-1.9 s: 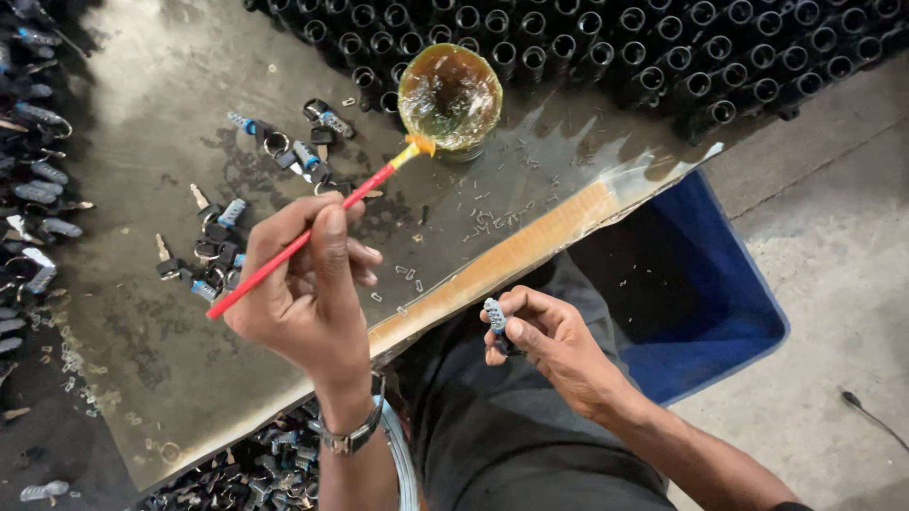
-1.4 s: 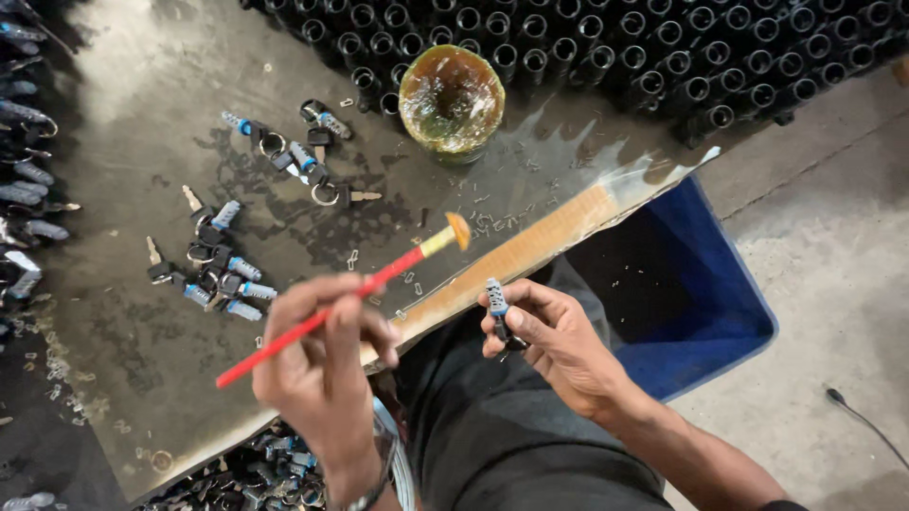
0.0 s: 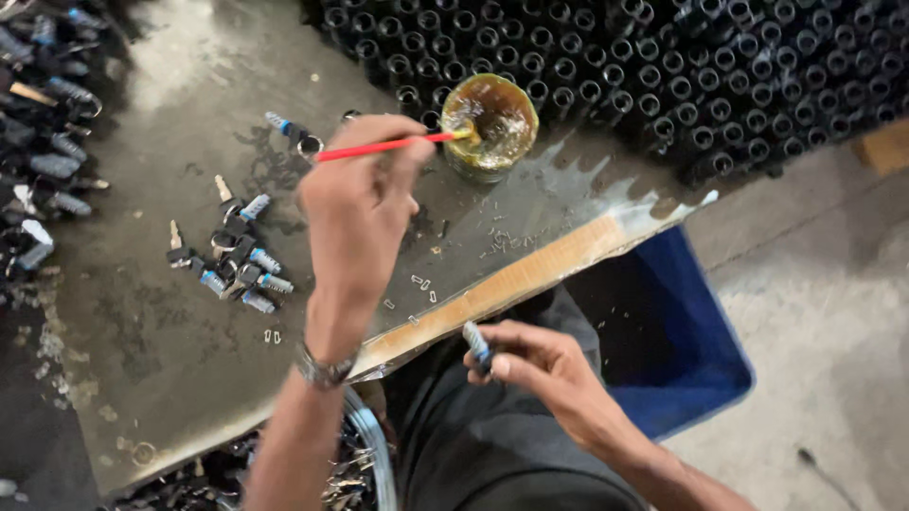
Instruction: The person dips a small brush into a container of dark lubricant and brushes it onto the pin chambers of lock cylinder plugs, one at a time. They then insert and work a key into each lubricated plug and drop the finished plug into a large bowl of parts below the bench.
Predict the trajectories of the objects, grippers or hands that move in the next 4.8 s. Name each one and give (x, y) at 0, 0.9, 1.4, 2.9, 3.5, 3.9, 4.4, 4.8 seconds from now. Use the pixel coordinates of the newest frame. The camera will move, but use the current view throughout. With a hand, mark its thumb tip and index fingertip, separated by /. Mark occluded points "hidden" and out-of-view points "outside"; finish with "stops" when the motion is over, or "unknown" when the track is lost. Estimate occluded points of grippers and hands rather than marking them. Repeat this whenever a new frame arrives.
silver and blue lock plug with keys: (268, 282) (269, 284) (467, 395) (532, 343) (550, 306) (546, 324) (516, 350) (514, 350)
left hand: (415, 151)/(401, 140) (282, 290)/(274, 271) (434, 321)/(435, 301) (478, 359)/(476, 342) (451, 332)/(449, 329) (466, 350)/(459, 343) (491, 353)/(483, 340) (491, 357)/(483, 344)
right hand: (502, 367)/(477, 342) (407, 441)/(387, 404) (451, 397)/(446, 407) (494, 353)/(490, 352) (512, 305)/(521, 289) (551, 325)/(514, 324) (526, 359)/(519, 347) (513, 367)/(523, 340)

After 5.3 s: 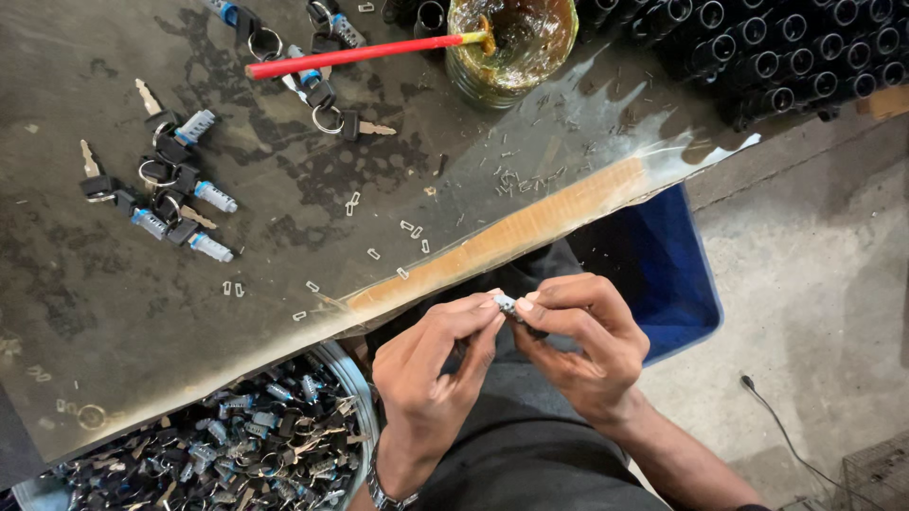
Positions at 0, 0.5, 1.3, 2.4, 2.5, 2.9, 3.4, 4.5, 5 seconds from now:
red-handled brush: (369, 53) (369, 53) (336, 57) (307, 165) (329, 96) (304, 145) (205, 185) (349, 295) (343, 293)
silver and blue lock plug with keys: (510, 308) (506, 316) (502, 306) (504, 276) (500, 275) (503, 278) (506, 281) (493, 284) (487, 287)
left hand: (495, 316)/(485, 308) (493, 326)/(486, 296) (338, 38)/(338, 28) (294, 151)/(290, 139) (315, 76)/(315, 70) (310, 114)/(310, 119) (178, 160)/(186, 162) (302, 286)/(316, 284) (309, 282)/(319, 280)
right hand: (509, 316)/(525, 305) (508, 321)/(521, 314) (509, 317)/(491, 297) (516, 288)/(499, 267) (513, 287)/(497, 266) (515, 290)/(499, 269) (516, 292)/(503, 270) (509, 297)/(487, 271) (503, 297)/(483, 272)

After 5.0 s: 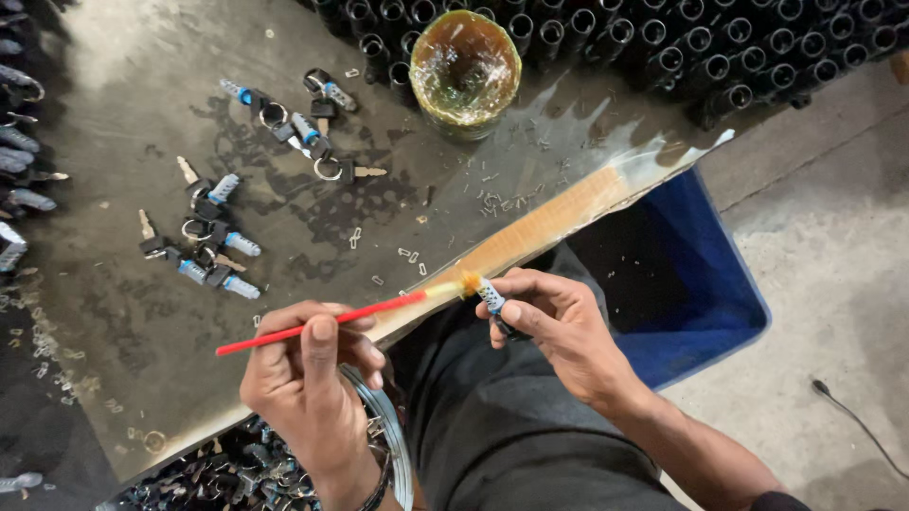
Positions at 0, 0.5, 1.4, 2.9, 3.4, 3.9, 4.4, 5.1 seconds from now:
red-handled brush: (349, 317) (369, 310) (347, 68) stops
silver and blue lock plug with keys: (493, 302) (499, 303) (536, 309) hidden hidden hidden hidden hidden
silver and blue lock plug with keys: (237, 241) (237, 241) (237, 241) hidden (464, 364) (521, 324) (499, 338) (503, 324)
left hand: (324, 310)/(334, 308) (337, 306)/(347, 306) (367, 123)/(354, 128) (254, 249)/(261, 224) (428, 315)/(424, 286) (463, 305)/(437, 267) (470, 345)/(462, 336) (474, 347)/(464, 339)
right hand: (508, 311)/(488, 289) (512, 303)/(494, 284) (546, 323)/(537, 301) (445, 402)/(427, 381) (453, 372)/(449, 377) (529, 328)/(490, 332) (504, 349)/(498, 332) (519, 334)/(510, 330)

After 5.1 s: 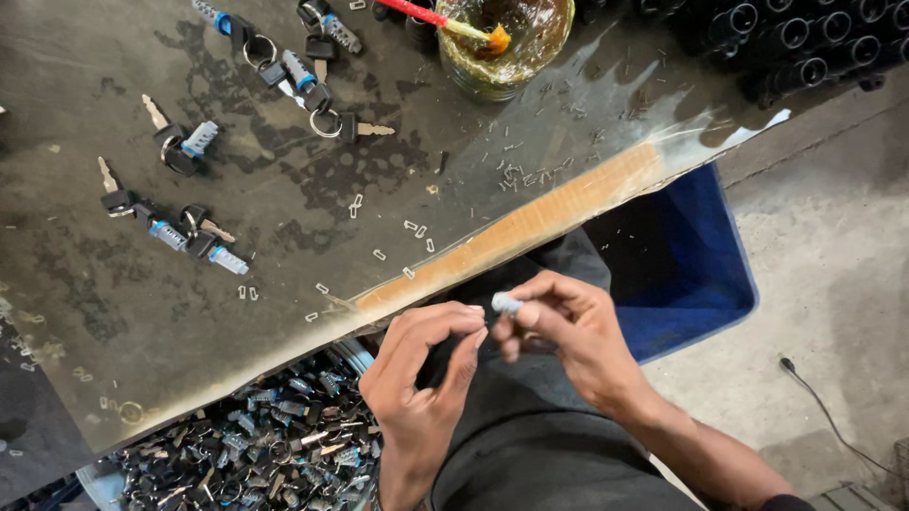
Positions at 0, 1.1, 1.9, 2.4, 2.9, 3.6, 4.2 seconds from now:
red-handled brush: (405, 7) (405, 7) outside (270, 141) (364, 309) (305, 293) hidden
silver and blue lock plug with keys: (511, 307) (514, 325) (525, 294) (521, 272) (510, 278) (506, 277) (362, 392)
left hand: (478, 328)/(469, 321) (497, 327)/(483, 308) outside (125, 137)/(174, 132) (280, 329)/(295, 309) (225, 320)/(234, 298) (74, 248)/(59, 234)
right hand: (522, 314)/(513, 308) (522, 328)/(517, 319) (534, 302)/(519, 291) (533, 280)/(518, 268) (529, 278)/(515, 270) (529, 276)/(511, 279) (408, 418)/(364, 368)

